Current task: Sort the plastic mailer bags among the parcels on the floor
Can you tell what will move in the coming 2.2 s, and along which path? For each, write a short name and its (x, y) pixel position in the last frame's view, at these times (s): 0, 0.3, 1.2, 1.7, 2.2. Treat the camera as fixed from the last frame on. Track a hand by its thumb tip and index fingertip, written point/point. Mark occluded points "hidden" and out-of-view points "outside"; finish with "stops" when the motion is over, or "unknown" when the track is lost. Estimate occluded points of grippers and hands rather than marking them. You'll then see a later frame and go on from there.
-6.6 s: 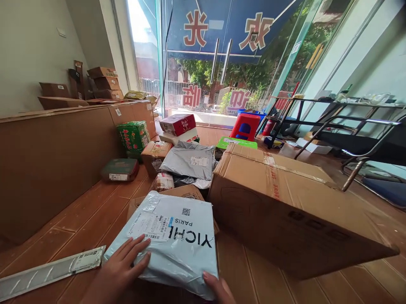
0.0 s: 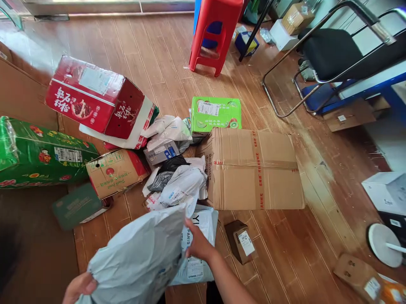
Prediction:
large grey-blue mailer bag: (141, 255) (188, 263) (189, 247) (186, 242) (186, 242)
small pale grey mailer bag: (183, 186) (183, 186) (183, 186) (179, 179) (166, 183)
white printed mailer bag: (198, 166) (198, 166) (198, 166) (198, 175) (199, 173)
right hand: (178, 252)/(180, 216) (205, 249)/(203, 249) (200, 224)/(204, 212) (194, 188)/(203, 190) (194, 194)/(193, 193)

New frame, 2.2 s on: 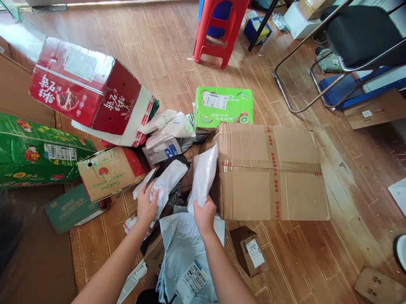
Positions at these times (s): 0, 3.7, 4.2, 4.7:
small pale grey mailer bag: (165, 186) (164, 202) stops
white printed mailer bag: (203, 176) hidden (196, 277) (196, 277)
glossy white padded mailer bag: (169, 125) (171, 126) (173, 202) hidden
left hand: (157, 189)/(154, 183) (153, 143)/(152, 142) (188, 247)/(192, 250) (164, 267)/(147, 222)

